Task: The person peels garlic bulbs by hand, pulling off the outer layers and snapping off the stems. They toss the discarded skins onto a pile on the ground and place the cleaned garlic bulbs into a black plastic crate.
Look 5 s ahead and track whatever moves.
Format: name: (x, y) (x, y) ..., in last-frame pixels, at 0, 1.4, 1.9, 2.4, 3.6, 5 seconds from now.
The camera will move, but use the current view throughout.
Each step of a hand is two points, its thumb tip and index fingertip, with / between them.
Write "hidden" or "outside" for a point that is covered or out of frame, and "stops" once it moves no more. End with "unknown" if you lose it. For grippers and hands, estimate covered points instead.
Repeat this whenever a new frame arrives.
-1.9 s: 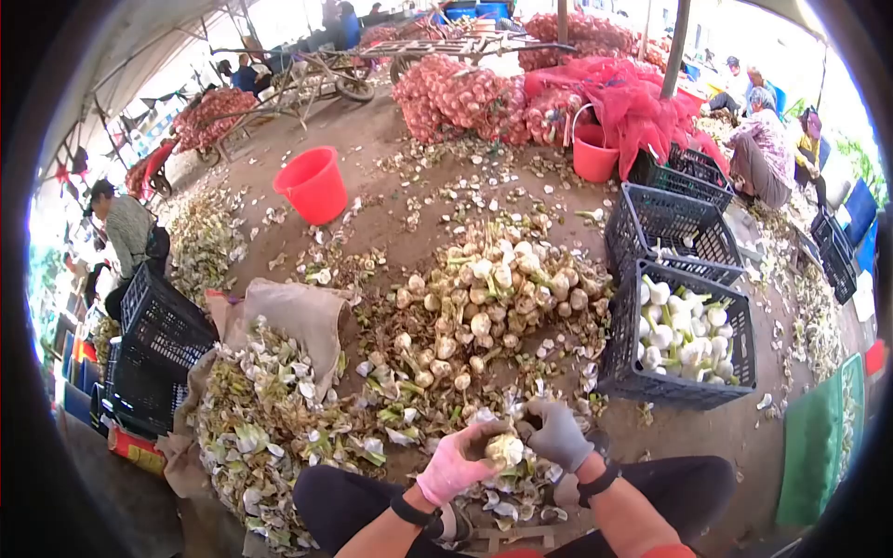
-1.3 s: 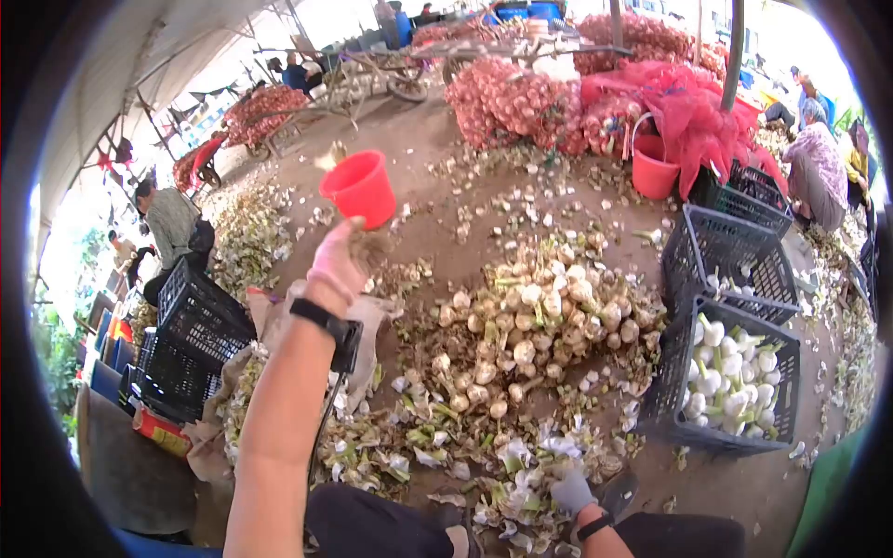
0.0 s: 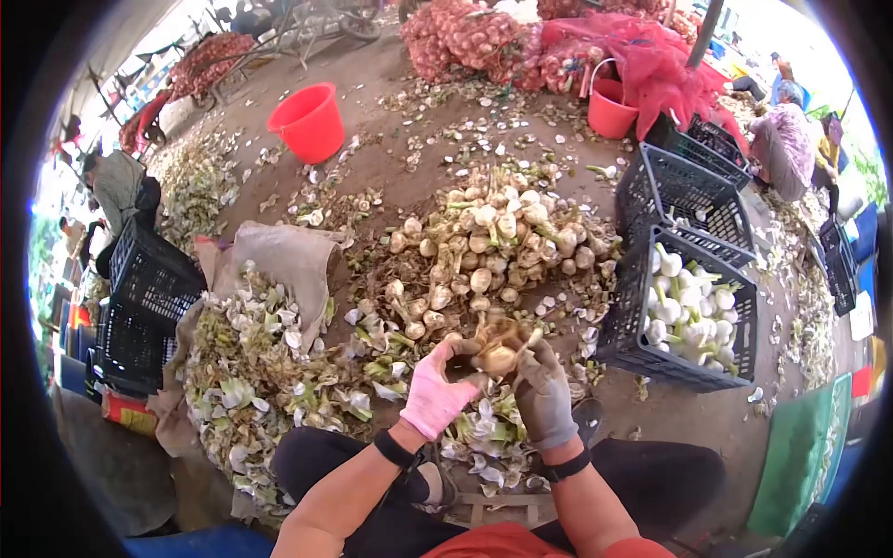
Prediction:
garlic bulb with short green stem: (497, 354) (482, 366) (482, 372) (498, 383) (627, 296) hidden
slim garlic bulb with green stem: hidden hidden (453, 341) (453, 341) (453, 341) (476, 372)
left hand: (492, 377)/(481, 351) (467, 371)/(477, 340) (485, 381)/(486, 352) (494, 394)/(498, 362) (495, 383)/(487, 365) (478, 394)/(474, 356)
right hand: (526, 352)/(519, 334) (508, 369)/(501, 357) (523, 368)/(517, 349) (523, 389)/(520, 357) (629, 303)/(619, 294) (485, 364)/(485, 358)

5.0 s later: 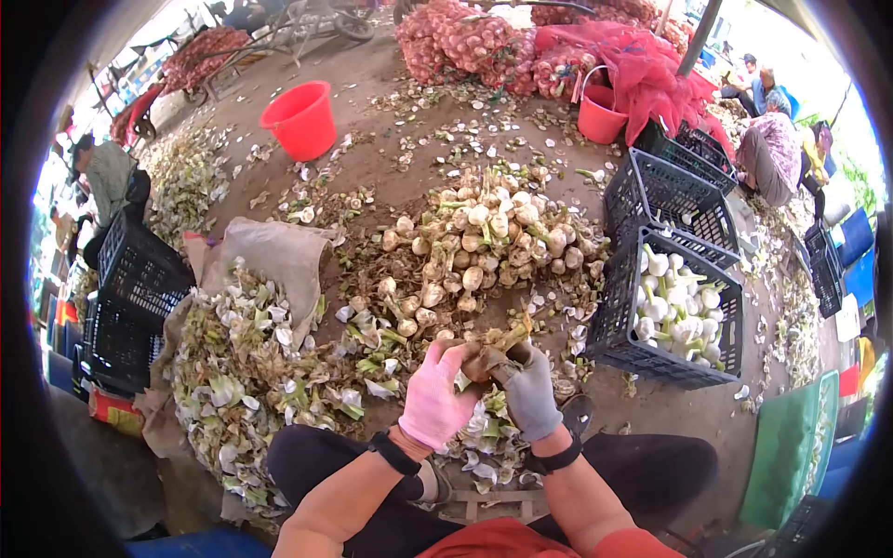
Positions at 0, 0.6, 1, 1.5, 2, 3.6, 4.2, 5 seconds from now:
slim garlic bulb with green stem: (477, 363) (465, 357) (458, 356) (426, 337) (451, 342) (419, 384) (445, 391) (450, 401)
round garlic bulb with green stem: hidden hidden hidden hidden hidden (452, 359) (470, 364) (466, 355)
left hand: (480, 384)/(476, 346) (446, 346)/(467, 339) (463, 354)/(451, 331) (401, 316)/(407, 306) (427, 326)/(432, 313) (430, 383)/(433, 357) (469, 389)/(467, 345) (466, 353)/(465, 343)
right hand: (487, 354)/(485, 349) (487, 363)/(480, 353) (485, 353)/(476, 353) (472, 374)/(466, 371) (455, 350)/(453, 329) (468, 367)/(466, 352) (493, 352)/(483, 355) (496, 364)/(485, 356)

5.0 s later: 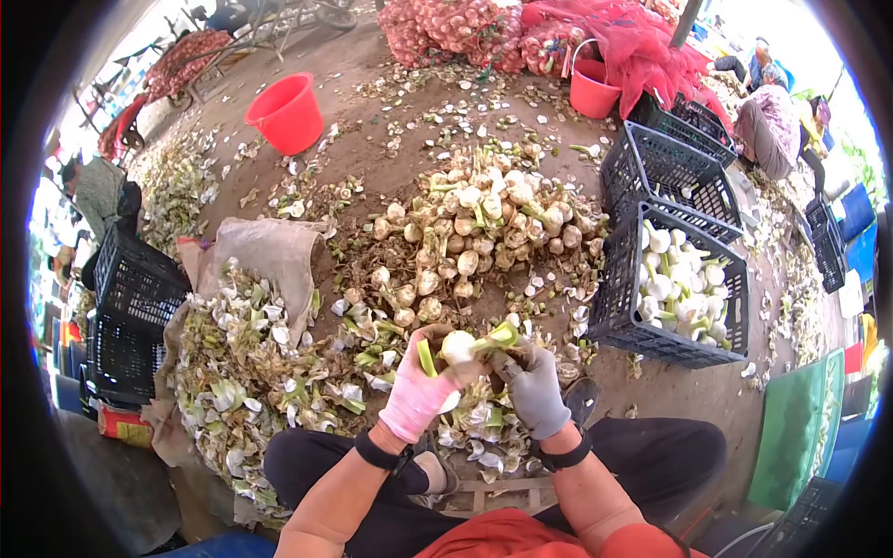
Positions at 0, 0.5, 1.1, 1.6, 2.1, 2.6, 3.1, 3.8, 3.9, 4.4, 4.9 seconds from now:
slim garlic bulb with green stem: (445, 398) (446, 410) (449, 401) (428, 388) (420, 381) (426, 371) (524, 347) hidden hidden hidden hidden
round garlic bulb with green stem: (459, 349) (474, 368) (475, 364) (457, 360) (440, 346) (443, 339) (532, 321) hidden hidden hidden hidden
round garlic bulb with green stem: (428, 310) (428, 310) (428, 310) (428, 310) (428, 310) (428, 310) (428, 310) (428, 310) (428, 310) (420, 318) (441, 352)
left hand: (458, 348)/(458, 336) (474, 388)/(477, 343) (476, 377)/(477, 344) (439, 350)/(445, 334) (407, 341)/(432, 334) (417, 334)/(439, 326) (531, 360)/(512, 327) (415, 323)/(415, 317) (399, 323)/(398, 317) (380, 339)/(376, 328) (431, 370)/(429, 326)
right hand: (491, 356)/(480, 348) (508, 342)/(500, 330) (505, 363)/(504, 348) (504, 363)/(494, 364) (493, 404)/(481, 384) (464, 431)/(451, 404) (550, 328)/(527, 321) (488, 303)/(482, 295) (445, 335)/(439, 324) (428, 310)/(426, 305) (447, 326)/(445, 307)

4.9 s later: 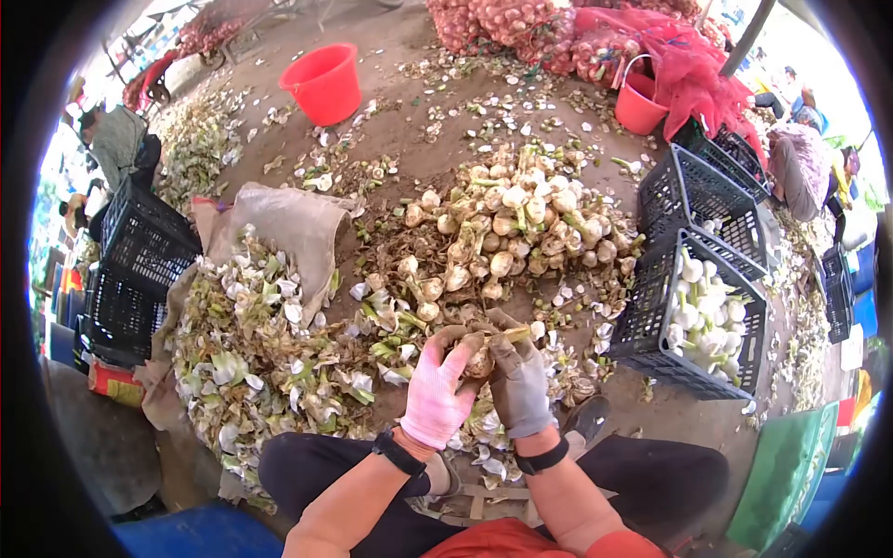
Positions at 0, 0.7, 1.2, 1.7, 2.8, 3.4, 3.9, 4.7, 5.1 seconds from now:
round garlic bulb with green stem: (477, 360) (498, 361) (504, 359) (496, 364) (511, 376) (506, 374) (516, 394) (504, 371) (604, 299)
left hand: (467, 379)/(476, 335) (504, 392)/(500, 337) (515, 388)/(503, 333) (472, 343)/(500, 349) (526, 400)/(521, 352) (516, 386)/(519, 350) (517, 391)/(536, 363) (508, 364)/(499, 356) (507, 367)/(512, 362)
right hand: (495, 337)/(490, 314) (519, 349)/(514, 326) (534, 363)/(531, 338) (547, 378)/(537, 358) (554, 387)/(552, 366) (548, 388)/(546, 371) (558, 375)/(564, 358) (532, 399)/(543, 357) (622, 304)/(611, 290)

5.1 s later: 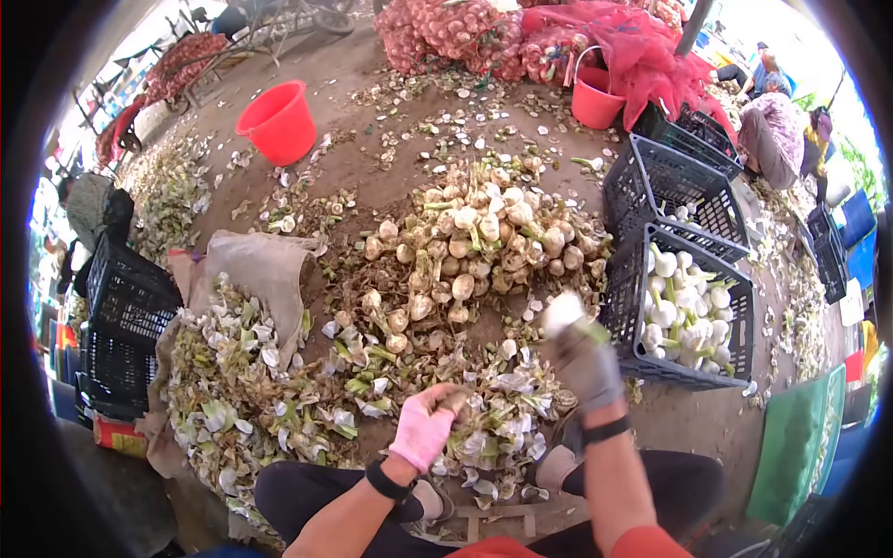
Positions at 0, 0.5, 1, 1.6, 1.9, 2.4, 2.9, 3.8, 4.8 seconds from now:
large garlic bulb with long stem: (462, 286) (457, 285) (454, 369) (464, 417) (454, 413) (450, 418) (451, 424) (464, 429) (475, 443)
left hand: (463, 399)/(469, 393) (473, 418)/(472, 395) (453, 412)/(437, 370) (461, 432)/(463, 388) (464, 436)/(450, 385) (416, 400)/(461, 395) (446, 468)/(456, 409) (468, 455)/(465, 398) (484, 455)/(487, 415)
right hand: (580, 320)/(569, 305) (462, 295)/(457, 274) (462, 372)/(459, 349) (478, 396)/(476, 376) (476, 399)/(471, 375) (501, 409)/(492, 393) (515, 382)/(508, 362) (508, 440)/(507, 420) (507, 445)/(501, 422)

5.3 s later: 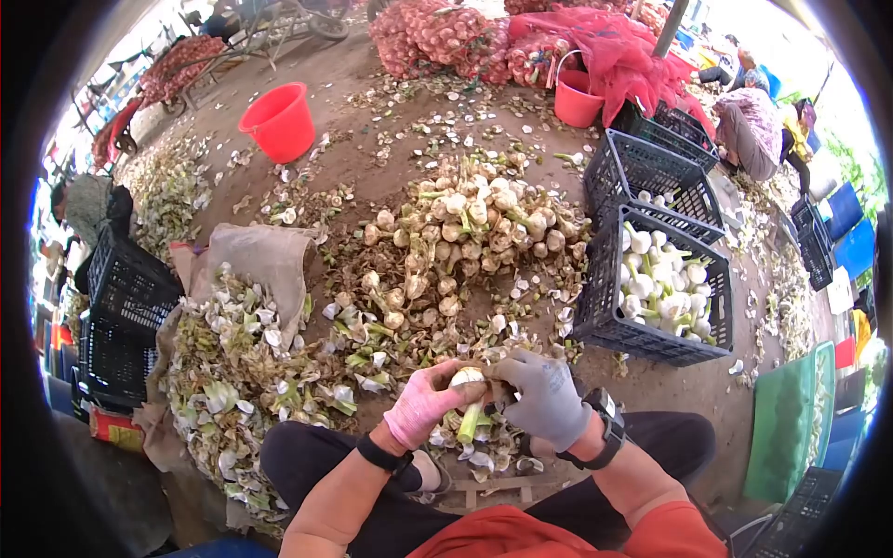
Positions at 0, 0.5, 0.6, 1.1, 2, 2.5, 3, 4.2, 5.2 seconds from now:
large garlic bulb with long stem: (469, 384) (476, 386) (472, 378) (595, 294) hidden hidden hidden hidden hidden
garlic bulb with dry tan stem: (448, 304) (448, 304) (448, 304) (448, 304) (441, 348) (449, 350) (452, 355) (457, 366) (467, 377)
left hand: (476, 389)/(480, 369) (481, 406)/(481, 350) (477, 390)/(470, 350) (489, 382)/(494, 361) (445, 367)/(434, 320) (445, 373)/(439, 331) (452, 380)/(444, 337) (452, 385)/(458, 341) (443, 366)/(470, 352)
right hand: (503, 389)/(493, 376) (525, 370)/(515, 362) (518, 377)/(512, 359) (597, 310)/(587, 297) (455, 328)/(450, 330) (459, 346)/(454, 336) (459, 349)/(453, 341) (493, 326)/(488, 320) (499, 353)/(502, 342)

